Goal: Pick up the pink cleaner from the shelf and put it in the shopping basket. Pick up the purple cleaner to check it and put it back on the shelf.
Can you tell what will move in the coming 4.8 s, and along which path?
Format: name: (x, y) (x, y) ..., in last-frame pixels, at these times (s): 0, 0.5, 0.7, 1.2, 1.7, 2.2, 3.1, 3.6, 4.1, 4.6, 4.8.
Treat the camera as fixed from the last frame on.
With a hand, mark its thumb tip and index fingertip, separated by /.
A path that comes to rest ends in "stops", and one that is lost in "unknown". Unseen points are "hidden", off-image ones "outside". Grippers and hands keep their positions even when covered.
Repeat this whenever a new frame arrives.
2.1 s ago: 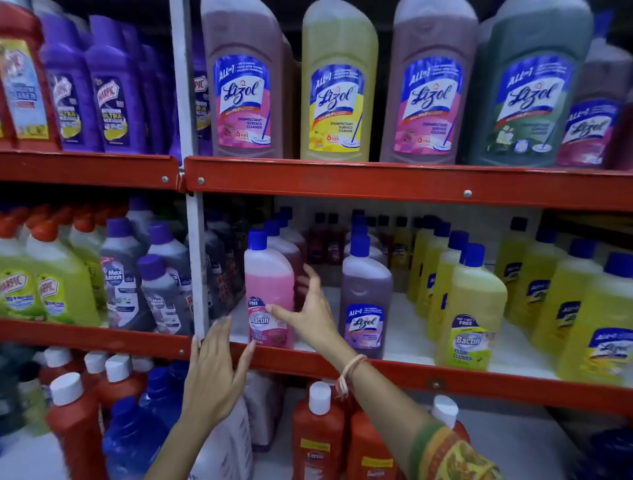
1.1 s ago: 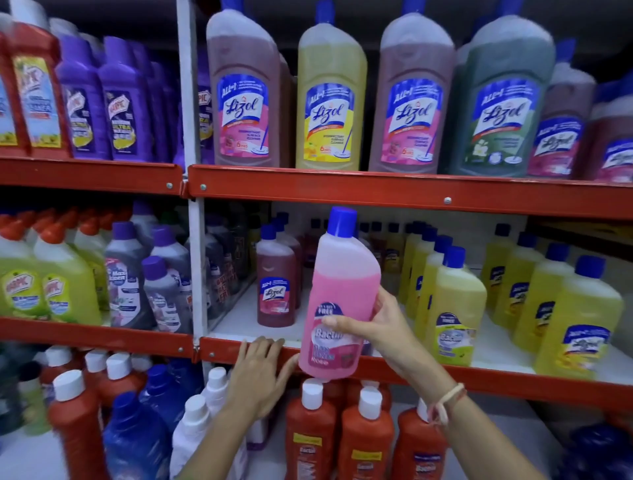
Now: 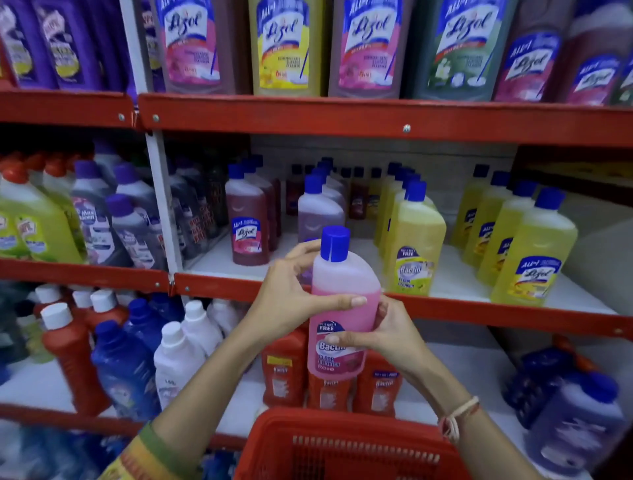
pink Bactin floor cleaner bottle: (342, 307) (328, 444) outside outside stops
purple Lizol cleaner bottle: (319, 222) (319, 222) (319, 222) (319, 222) (319, 222) (319, 222) (315, 217) (325, 225) (322, 222) (318, 231) (320, 235)
left hand: (360, 302)/(351, 261) (338, 452)/(327, 410) outside/(329, 462) outside outside (281, 327)/(278, 302) (286, 298)/(273, 278) stops
right hand: (327, 339)/(332, 295) (333, 468)/(332, 418) outside/(332, 467) outside outside (334, 310)/(334, 293) (306, 240)/(332, 218) (304, 244)/(331, 217) (313, 240)/(317, 227) (301, 244)/(320, 228) (304, 249)/(323, 231)

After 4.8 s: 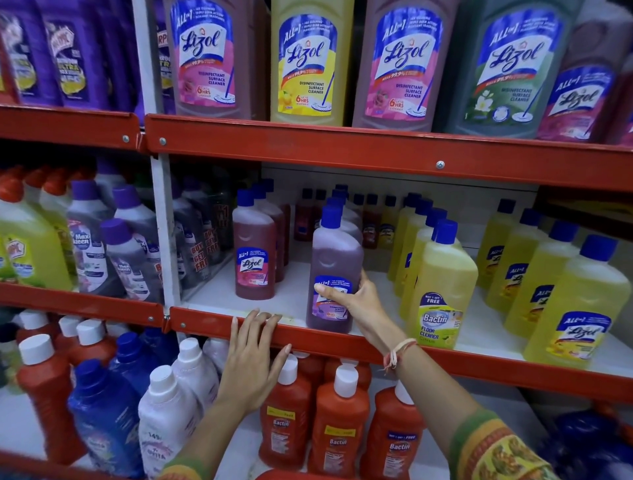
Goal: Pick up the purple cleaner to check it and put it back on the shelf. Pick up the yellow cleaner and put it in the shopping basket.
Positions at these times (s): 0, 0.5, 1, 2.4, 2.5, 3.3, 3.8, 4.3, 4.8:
yellow Bactin floor cleaner bottle: (442, 289) (442, 289) (442, 289) (507, 357) (500, 360) (462, 455) outside outside outside
left hand: (287, 344)/(278, 317) (310, 350)/(298, 314) (394, 368)/(388, 326) (411, 344)/(391, 315) (415, 307)/(415, 291) (500, 452)/(480, 406) outside outside outside
right hand: (316, 288)/(336, 267) (342, 290)/(364, 268) (446, 283)/(478, 257) (509, 402)/(454, 346) (494, 406)/(457, 349) outside/(437, 422) outside outside outside

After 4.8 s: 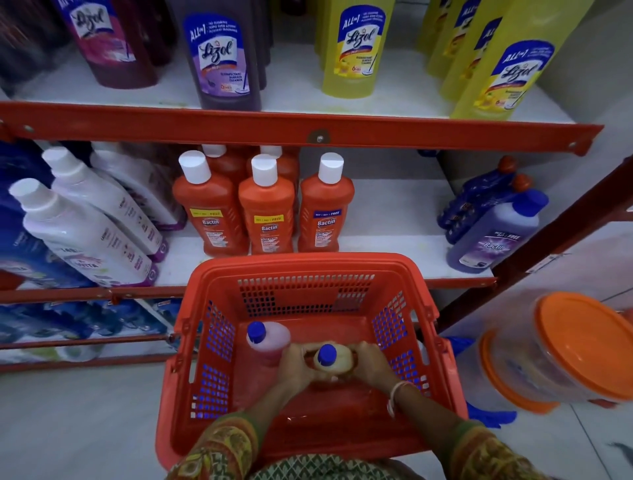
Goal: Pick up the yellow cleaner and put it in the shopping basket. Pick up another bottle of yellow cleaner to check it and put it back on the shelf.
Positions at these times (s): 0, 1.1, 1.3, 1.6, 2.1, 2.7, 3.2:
yellow Lizol cleaner bottle: (516, 51) (516, 51) (516, 51) (520, 44) outside (485, 30) (522, 11)
left hand: (335, 387)/(332, 349) (335, 115)/(328, 85) (328, 116)/(320, 93) (333, 120)/(327, 103) (334, 120)/(330, 96) (333, 126)/(324, 111) (333, 126)/(327, 102)
right hand: (338, 375)/(340, 355) (510, 64)/(540, 44) (522, 37)/(608, 14) (500, 44)/(527, 40) outside (504, 17)/(465, 6) (513, 16)/outside

